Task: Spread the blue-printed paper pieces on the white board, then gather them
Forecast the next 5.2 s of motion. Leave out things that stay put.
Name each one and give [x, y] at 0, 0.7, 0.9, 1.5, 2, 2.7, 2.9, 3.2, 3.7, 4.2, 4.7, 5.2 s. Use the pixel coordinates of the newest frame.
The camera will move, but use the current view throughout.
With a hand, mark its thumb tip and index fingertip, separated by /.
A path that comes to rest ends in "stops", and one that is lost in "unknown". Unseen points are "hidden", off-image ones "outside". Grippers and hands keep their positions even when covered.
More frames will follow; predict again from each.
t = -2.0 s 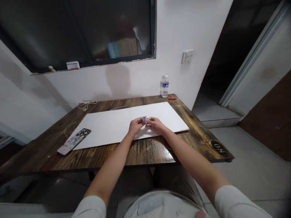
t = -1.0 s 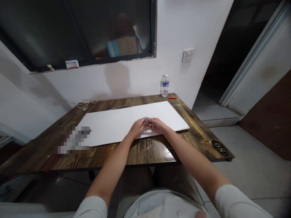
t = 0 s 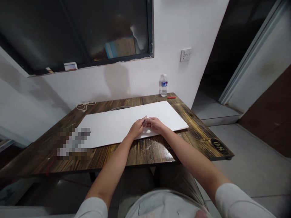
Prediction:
bunch of blue-printed paper pieces: [145, 122] [144, 120] [144, 119] [143, 118] [144, 119] [147, 124] [145, 123] [146, 122] [144, 120] [140, 119] [133, 123] [140, 125]
left hand: [144, 124]/[148, 116] [145, 121]/[147, 117] [146, 120]/[147, 118] [144, 119]/[146, 118] [145, 120]/[144, 122] [151, 129]/[150, 123] [150, 127]/[144, 121] [151, 124]/[144, 117] [150, 131]/[154, 125] [148, 117]/[146, 112] [148, 132]/[150, 123] [147, 113]/[147, 110]
right hand: [145, 119]/[146, 121] [144, 120]/[145, 121] [145, 119]/[148, 119] [145, 118]/[145, 121] [144, 119]/[144, 122] [150, 115]/[151, 121] [151, 114]/[151, 120] [153, 116]/[150, 120] [159, 109]/[156, 113] [161, 108]/[158, 111] [165, 108]/[161, 110] [165, 109]/[162, 110]

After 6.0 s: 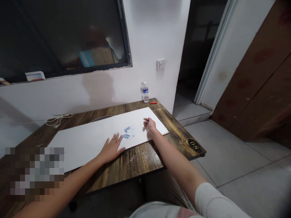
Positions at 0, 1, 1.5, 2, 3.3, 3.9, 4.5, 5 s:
bunch of blue-printed paper pieces: [127, 133] [129, 127] [129, 120] [131, 125] [131, 130] [134, 126] [132, 129] [128, 128]
left hand: [125, 147]/[123, 136] [127, 137]/[130, 133] [140, 125]/[133, 119] [128, 134]/[129, 134] [130, 136]/[132, 133] [137, 125]/[138, 122] [130, 133]/[132, 131] [140, 128]/[141, 126]
right hand: [148, 118]/[145, 119] [148, 117]/[145, 119] [147, 116]/[144, 119] [148, 117]/[144, 119] [148, 115]/[146, 119] [137, 128]/[135, 129] [142, 124]/[143, 124] [143, 121]/[146, 121]

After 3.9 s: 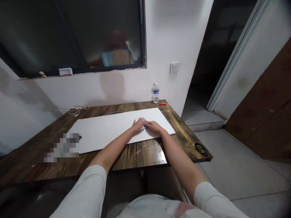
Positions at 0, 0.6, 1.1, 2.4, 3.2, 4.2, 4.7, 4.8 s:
bunch of blue-printed paper pieces: [142, 122] [140, 124] [137, 123] [134, 134] [143, 124] [139, 125] stops
left hand: [145, 121]/[146, 120] [138, 128]/[140, 126] [148, 124]/[149, 123] [124, 119]/[134, 118] [141, 127]/[141, 125] [142, 126]/[141, 127] [135, 124]/[136, 125] [136, 125]/[136, 126]
right hand: [145, 124]/[143, 125] [150, 121]/[151, 121] [151, 118]/[154, 119] [158, 122]/[157, 118] [150, 126]/[148, 125] [141, 124]/[142, 126] [143, 128]/[145, 126] [144, 127]/[145, 127]

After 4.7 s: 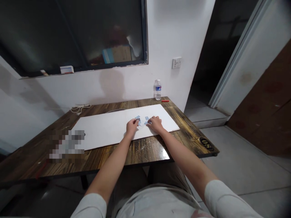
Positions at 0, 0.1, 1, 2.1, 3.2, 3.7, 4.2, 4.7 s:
left hand: [138, 121]/[139, 122] [139, 121]/[139, 123] [140, 126]/[142, 122] [147, 129]/[148, 128] [146, 127]/[146, 124] [144, 128]/[144, 125] [146, 129]/[147, 131] [146, 129]/[146, 131]
right hand: [146, 124]/[148, 123] [147, 124]/[148, 123] [149, 123]/[148, 123] [153, 121]/[150, 122] [155, 119]/[156, 119] [153, 120]/[153, 122] [148, 127]/[148, 125] [150, 123]/[149, 123]

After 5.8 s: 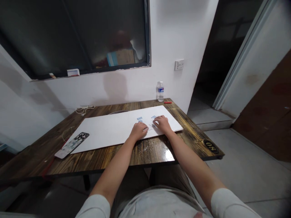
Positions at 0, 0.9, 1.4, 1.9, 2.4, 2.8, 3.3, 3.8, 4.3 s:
left hand: [148, 129]/[148, 130] [144, 128]/[141, 124] [144, 127]/[137, 123] [140, 125]/[135, 122] [140, 125]/[135, 123] [139, 124]/[134, 123] [141, 125]/[136, 120] [148, 129]/[149, 128] [149, 131]/[152, 128]

